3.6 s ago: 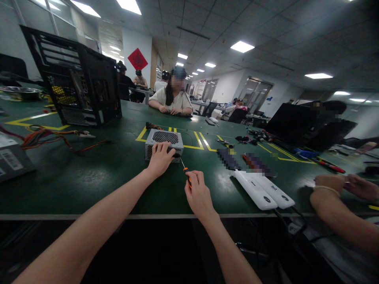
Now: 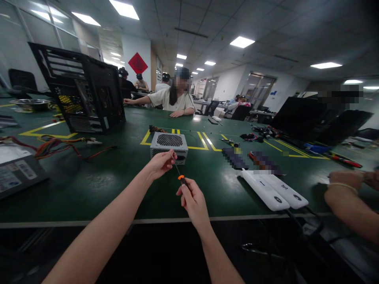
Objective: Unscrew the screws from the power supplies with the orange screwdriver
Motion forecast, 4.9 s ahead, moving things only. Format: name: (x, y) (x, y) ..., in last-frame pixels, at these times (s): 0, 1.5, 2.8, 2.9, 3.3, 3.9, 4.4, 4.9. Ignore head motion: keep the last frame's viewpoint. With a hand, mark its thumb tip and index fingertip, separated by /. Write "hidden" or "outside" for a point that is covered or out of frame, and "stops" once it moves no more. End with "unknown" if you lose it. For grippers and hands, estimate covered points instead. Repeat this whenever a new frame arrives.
left hand: (174, 150)/(174, 155) (177, 161)/(180, 163) (176, 164)/(180, 163) stops

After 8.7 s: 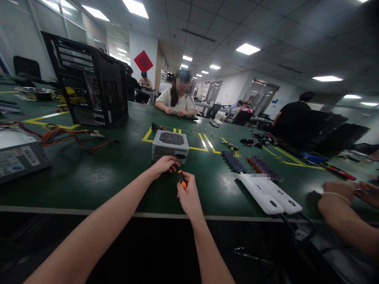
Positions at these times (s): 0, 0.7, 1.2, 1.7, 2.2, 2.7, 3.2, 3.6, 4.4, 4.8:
left hand: (176, 163)/(180, 162) (176, 163)/(180, 162) (177, 163)/(181, 163) (179, 161)/(181, 165) (176, 161)/(180, 162) (173, 160)/(177, 158) (177, 157)/(180, 145) (176, 158)/(180, 147) (175, 158)/(176, 146) (175, 159)/(176, 146)

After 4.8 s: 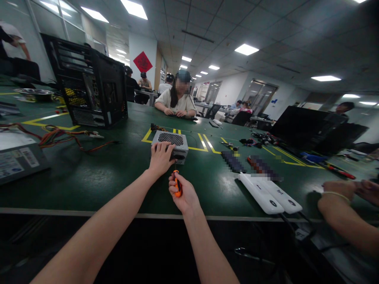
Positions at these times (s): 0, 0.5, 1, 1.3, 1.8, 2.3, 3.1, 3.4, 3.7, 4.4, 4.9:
right hand: (176, 173)/(175, 174) (176, 173)/(172, 173) (175, 174)/(171, 173) (170, 180)/(176, 172) (174, 184)/(174, 174) (171, 187)/(164, 179) (169, 203)/(171, 188) (170, 200)/(165, 187) (169, 201)/(169, 186) (169, 200)/(171, 187) (166, 202)/(169, 190)

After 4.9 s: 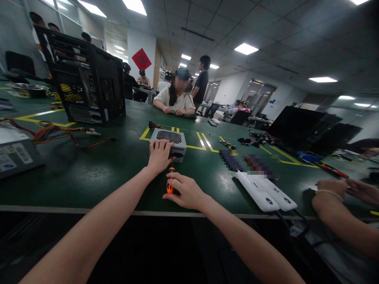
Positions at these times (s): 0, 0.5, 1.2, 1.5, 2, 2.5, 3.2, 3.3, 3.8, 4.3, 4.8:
right hand: (164, 199)/(167, 187) (168, 194)/(169, 180) (172, 183)/(169, 179) (171, 183)/(172, 178) (171, 184)/(170, 179) (170, 184)/(173, 181) (166, 192)/(171, 179) (167, 192)/(171, 178) (165, 195)/(166, 178) stops

